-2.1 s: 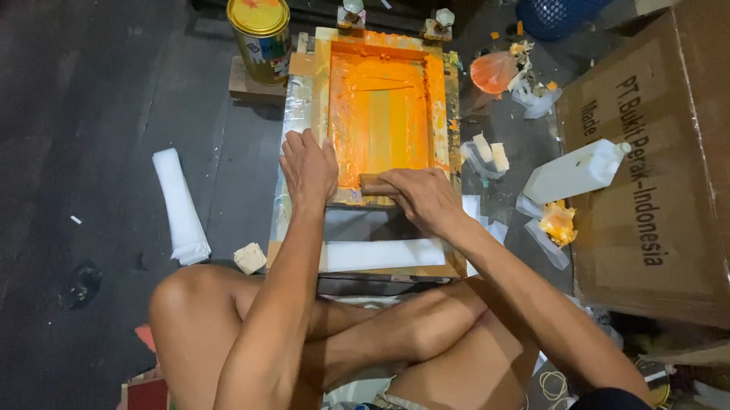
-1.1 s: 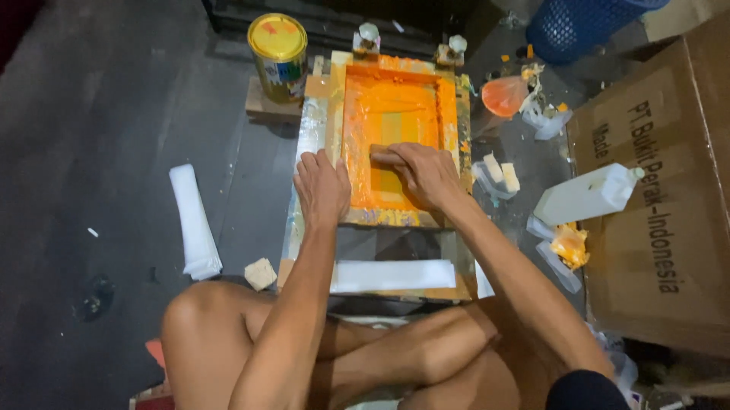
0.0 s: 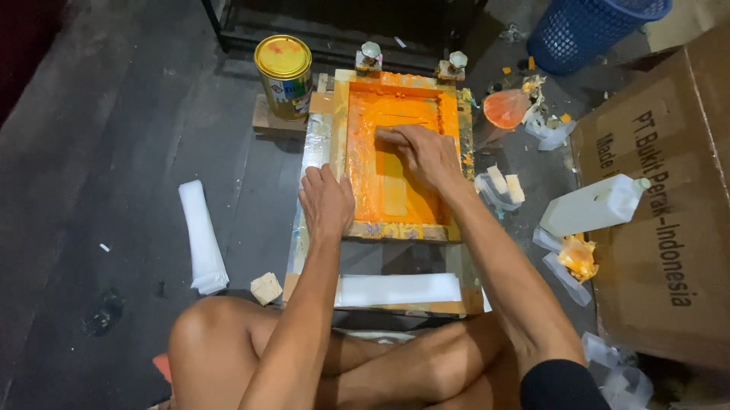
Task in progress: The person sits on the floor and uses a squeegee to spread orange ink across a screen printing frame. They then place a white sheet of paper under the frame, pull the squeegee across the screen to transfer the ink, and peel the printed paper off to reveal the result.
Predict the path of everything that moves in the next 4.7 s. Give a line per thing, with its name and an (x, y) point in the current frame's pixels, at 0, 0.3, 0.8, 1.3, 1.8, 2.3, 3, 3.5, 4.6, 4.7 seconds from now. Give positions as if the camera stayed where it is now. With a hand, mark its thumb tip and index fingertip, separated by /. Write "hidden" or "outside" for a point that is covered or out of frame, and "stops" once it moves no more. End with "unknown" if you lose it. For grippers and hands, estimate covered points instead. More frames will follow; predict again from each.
wooden squeegee: (401, 138) (399, 178) (405, 223) (406, 140) (402, 211) (408, 214) (453, 194) stops
wooden screen printing frame with orange ink: (397, 156) (397, 155) (398, 152) (397, 155) (397, 153) (397, 153) (395, 153) (397, 154) (410, 113) (410, 114)
left hand: (347, 177)/(331, 170) (346, 178)/(331, 172) (346, 177)/(329, 171) (346, 177)/(330, 171) (345, 176)/(329, 170) (345, 176)/(328, 170) (346, 190)/(328, 179) (349, 235)/(327, 205) (355, 156)/(322, 135) (355, 157)/(322, 135)
right hand: (403, 143)/(392, 135) (398, 180)/(390, 177) (407, 226)/(399, 224) (405, 145)/(398, 135) (406, 216)/(401, 211) (410, 222)/(397, 218) (446, 202)/(471, 189) (438, 254)/(437, 247) (384, 259)/(397, 255) (388, 257)/(395, 248)

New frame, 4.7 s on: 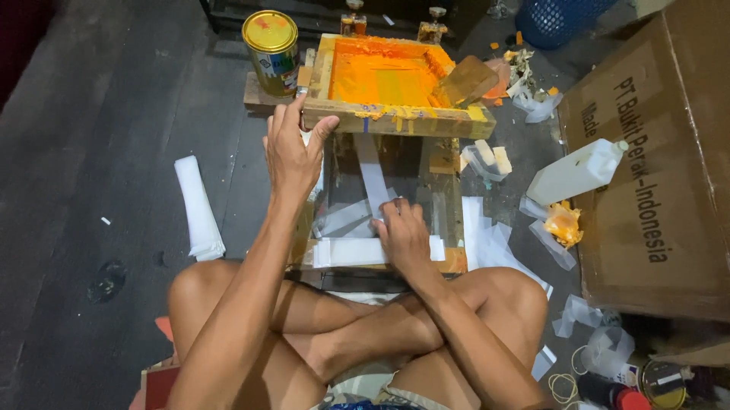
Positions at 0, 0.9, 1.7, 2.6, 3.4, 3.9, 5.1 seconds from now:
wooden screen printing frame with orange ink: (391, 79) (382, 122) stops
translucent white paper strip: (371, 173) (395, 200) (177, 211) (188, 176) hidden hidden hidden
stack of white paper strips: (200, 210) (200, 210) (200, 210) (200, 210) (211, 207) (196, 190) (202, 199)
left hand: (335, 115)/(305, 97) (336, 204)/(315, 177) (128, 218)/(195, 207) (191, 218)/(191, 216) (211, 232)/(207, 229) (207, 217)/(201, 211) (344, 254)/(345, 240)
right hand: (376, 222)/(383, 213) (455, 207)/(443, 204) (241, 234)/(221, 226) (208, 212)/(212, 203) (230, 233)/(235, 222) (220, 219)/(220, 207) (370, 260)/(371, 240)

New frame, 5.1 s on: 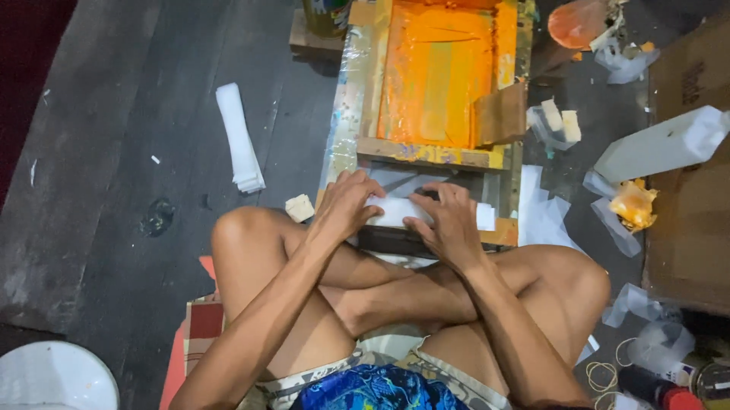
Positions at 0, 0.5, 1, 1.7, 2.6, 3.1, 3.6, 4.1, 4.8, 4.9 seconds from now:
translucent white paper strip: (396, 208) (406, 209) (420, 186) (431, 179) (432, 176) (461, 157) (395, 159) (470, 164) (455, 227) (456, 221)
left hand: (381, 213)/(382, 198) (391, 192)/(387, 198) (363, 177)/(366, 181) (391, 200)/(410, 198) (410, 194)/(416, 192) (415, 229)/(417, 218) (417, 227)/(414, 225) (439, 248)/(445, 208) (369, 151)/(356, 138) (371, 142)/(355, 124)
right hand: (407, 220)/(410, 200) (409, 219)/(414, 188) (477, 188)/(474, 178) (507, 172)/(498, 161) (440, 175)/(444, 162) (477, 151)/(487, 133) (453, 163)/(454, 140) (454, 168)/(436, 153) (441, 218)/(434, 231) (445, 206)/(435, 216)

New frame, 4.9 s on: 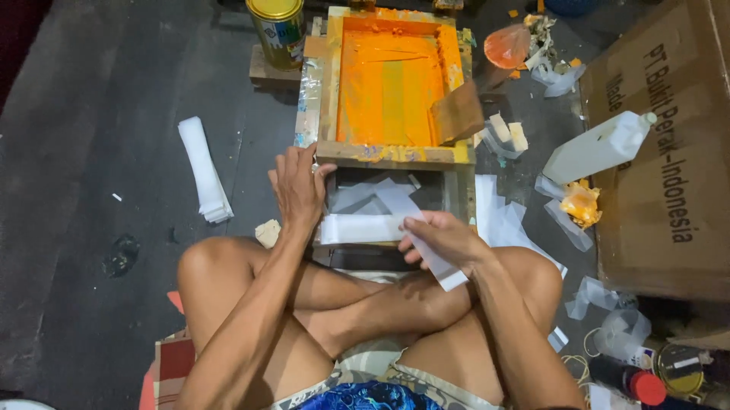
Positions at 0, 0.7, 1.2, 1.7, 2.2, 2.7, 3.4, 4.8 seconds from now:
wooden squeegee: (457, 113) (457, 113) (457, 113) (457, 113) (457, 113) (457, 113) (457, 113) (392, 122)
wooden screen printing frame with orange ink: (394, 83) (405, 44) (405, 43) (408, 43) (408, 46) (395, 89) (393, 98) (394, 97)
translucent white paper strip: (419, 232) (377, 138) (387, 138) (390, 137) (392, 138) hidden hidden hidden
left hand: (333, 164)/(317, 149) (334, 89)/(312, 76) (335, 87)/(311, 75) (334, 87)/(314, 75) (336, 89)/(315, 80) (332, 170)/(319, 154) (357, 130)/(320, 118) (345, 111)/(327, 104)
right hand: (407, 219)/(400, 230) (375, 197)/(374, 182) (387, 187)/(386, 178) (392, 183)/(390, 175) (402, 181)/(395, 178) (407, 191)/(396, 188) (456, 146)/(484, 125) (399, 161)/(393, 150)

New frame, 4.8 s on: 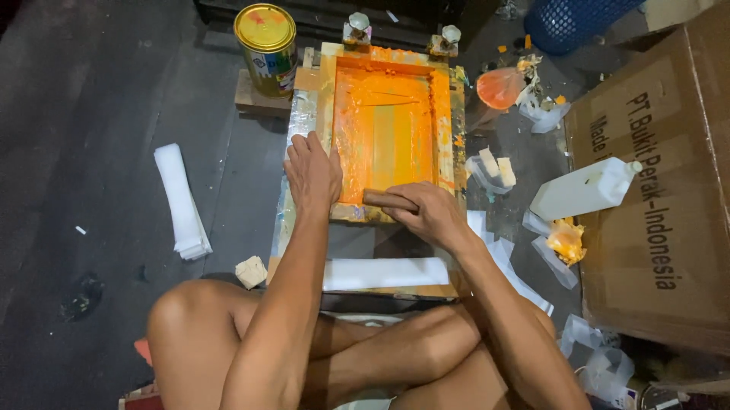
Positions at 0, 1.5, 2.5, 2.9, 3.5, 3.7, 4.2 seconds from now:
wooden squeegee: (395, 200) (395, 204) (394, 207) (393, 203) (388, 145) (390, 195) (393, 207)
right hand: (392, 206)/(385, 194) (403, 210)/(385, 201) (406, 212)/(389, 200) (410, 213)/(392, 200) (398, 160)/(380, 145) (414, 207)/(391, 190) (410, 215)/(391, 201)

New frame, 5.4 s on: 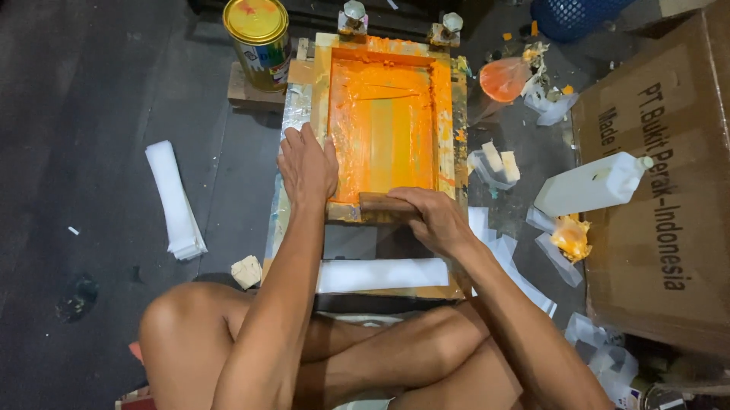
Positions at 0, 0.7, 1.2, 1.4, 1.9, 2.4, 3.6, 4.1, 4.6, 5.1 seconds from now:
wooden squeegee: (390, 205) (388, 129) (391, 205) (389, 205) (388, 115) (393, 205) (389, 192) (390, 205) (387, 116) (390, 204)
right hand: (408, 209)/(389, 198) (397, 135)/(381, 122) (418, 211)/(391, 198) (415, 210)/(389, 197) (398, 121)/(382, 108) (419, 213)/(391, 197) (408, 196)/(386, 181) (411, 212)/(390, 199) (399, 125)/(383, 106) (409, 212)/(387, 194)

